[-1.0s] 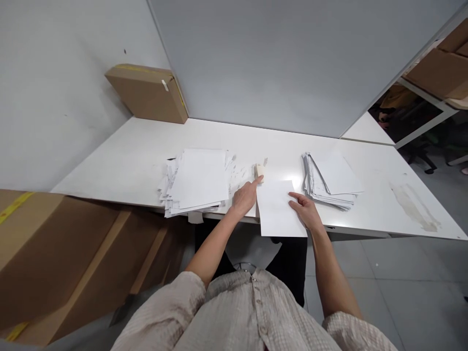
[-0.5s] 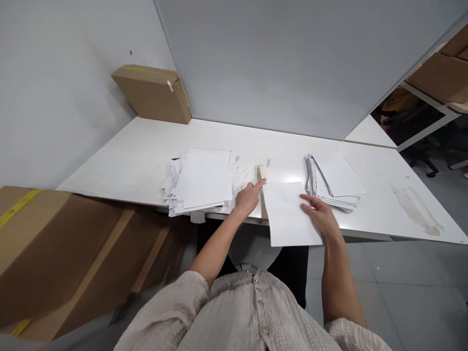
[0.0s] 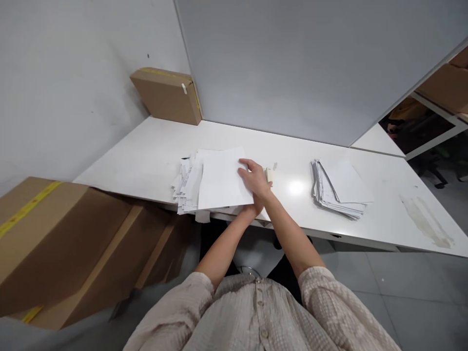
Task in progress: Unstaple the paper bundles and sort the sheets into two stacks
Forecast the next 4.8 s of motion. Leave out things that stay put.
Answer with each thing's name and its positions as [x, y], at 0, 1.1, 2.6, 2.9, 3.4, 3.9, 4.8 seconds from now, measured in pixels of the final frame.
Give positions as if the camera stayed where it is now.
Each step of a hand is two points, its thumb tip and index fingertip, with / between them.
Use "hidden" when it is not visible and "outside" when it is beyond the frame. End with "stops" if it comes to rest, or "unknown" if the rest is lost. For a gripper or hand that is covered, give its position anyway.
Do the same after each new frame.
printed sheet with stamp: hidden [332, 176] [281, 198] [265, 201] hidden hidden hidden
blank white paper sheets: hidden hidden [354, 169] [292, 197] [281, 199] [302, 187] [292, 197]
right hand: [240, 169]/[239, 161] [341, 182]/[336, 183] [366, 183]/[358, 183] [313, 196]/[309, 199] [301, 198]/[298, 201] [315, 192]/[315, 190] [301, 203]/[300, 205]

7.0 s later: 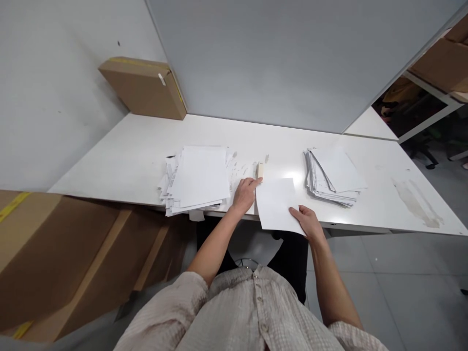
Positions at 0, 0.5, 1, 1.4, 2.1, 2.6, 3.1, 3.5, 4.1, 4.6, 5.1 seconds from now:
blank white paper sheets: [279, 205] [252, 183] [200, 177] stops
white sheet with small printed block: hidden hidden hidden [337, 168] [328, 162] [281, 189] [267, 193] [268, 194] hidden hidden hidden
blank white paper sheets: hidden hidden hidden hidden hidden [338, 170] [329, 165] [326, 164] [268, 196] [286, 179] [278, 180]
right hand: [289, 208]/[289, 211] [271, 185]/[270, 186] [275, 168]/[274, 171] [322, 171]/[330, 168] [325, 175]/[325, 179] [304, 195]/[296, 197] [322, 170]/[323, 171] [343, 168]/[337, 168] [288, 185]/[286, 189] [301, 182]/[302, 182] [291, 186]/[290, 184]

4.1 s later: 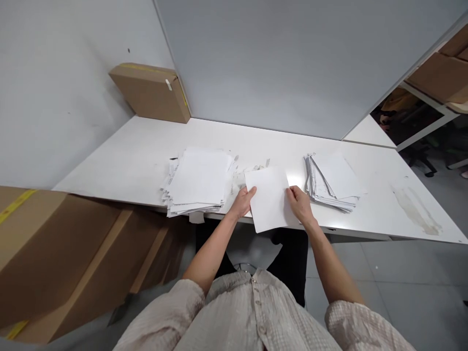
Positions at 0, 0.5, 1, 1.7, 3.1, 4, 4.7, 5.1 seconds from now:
blank white paper sheets: [269, 199] [287, 182] [279, 183] [276, 204] [275, 212] [213, 171] [202, 174] [202, 174]
printed sheet with stamp: hidden hidden hidden hidden hidden hidden [334, 172] [317, 172]
left hand: [258, 187]/[261, 183] [266, 181]/[267, 172] [261, 182]/[263, 182] [263, 192]/[263, 194] [257, 192]/[262, 181] [261, 191]/[262, 183] [253, 192]/[259, 179] [258, 191]/[257, 180]
right hand: [289, 189]/[287, 193] [302, 186]/[303, 186] [292, 190]/[291, 188] [292, 208]/[289, 206] [287, 213]/[287, 215] [227, 169]/[229, 175] [322, 174]/[328, 173] [325, 177]/[320, 181]

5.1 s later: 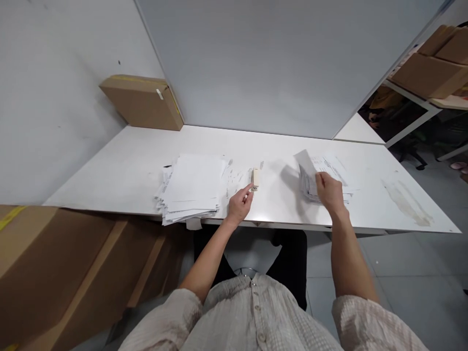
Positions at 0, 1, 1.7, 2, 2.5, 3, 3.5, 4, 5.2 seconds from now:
printed sheet with stamp: [309, 172] [265, 200] [264, 199] [264, 198] [264, 199] [249, 196] hidden hidden hidden
blank white paper sheets: [331, 170] [323, 170] [321, 168] [320, 169] [321, 170] [277, 193] [265, 198] [270, 192] [277, 218]
left hand: [252, 194]/[251, 183] [254, 194]/[256, 194] [253, 193]/[256, 191] [252, 193]/[255, 190] [251, 193]/[254, 189] [248, 189]/[253, 189] [251, 191]/[254, 192] [252, 188]/[254, 186] [248, 190]/[253, 181]
right hand: [316, 176]/[312, 180] [314, 178]/[320, 179] [321, 182]/[320, 182] [321, 184]/[320, 184] [324, 177]/[323, 180] [299, 189]/[298, 193] [283, 193]/[283, 188] [284, 191]/[283, 190] [286, 213]/[289, 216]

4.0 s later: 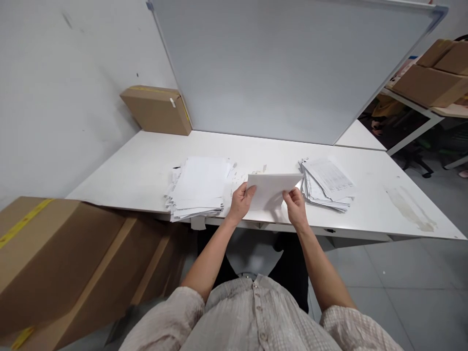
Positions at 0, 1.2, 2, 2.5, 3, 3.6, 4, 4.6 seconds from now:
blank white paper sheets: [272, 190] [279, 217] [276, 211] [271, 193] [203, 182] stops
sheet with printed table: [328, 175] [328, 175] [328, 175] [328, 175] [328, 175] [324, 172] [296, 185] [286, 201]
right hand: [286, 191]/[285, 190] [288, 213]/[291, 216] [285, 207]/[288, 210] [283, 190]/[283, 192] [246, 173]/[248, 174] [321, 179]/[318, 181] [319, 185]/[314, 189] [306, 200]/[305, 203]

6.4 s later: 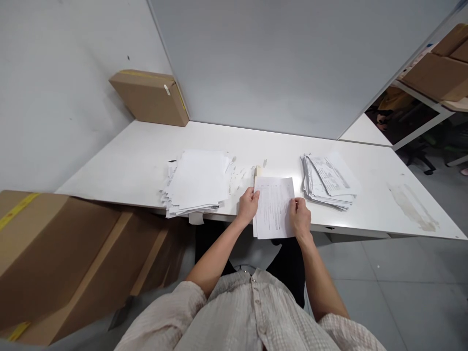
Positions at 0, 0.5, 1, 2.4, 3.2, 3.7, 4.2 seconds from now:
printed text sheets: [275, 208] [282, 181] [277, 187] [276, 210] [269, 194] [202, 178] [202, 178]
left hand: [259, 191]/[258, 196] [255, 181]/[256, 177] [254, 187]/[256, 186] [249, 189]/[260, 180] unknown
right hand: [293, 200]/[292, 202] [302, 187]/[301, 185] [292, 192]/[292, 189] [285, 206]/[284, 209] [281, 189]/[279, 188] [249, 172]/[252, 175] [322, 177]/[328, 176]

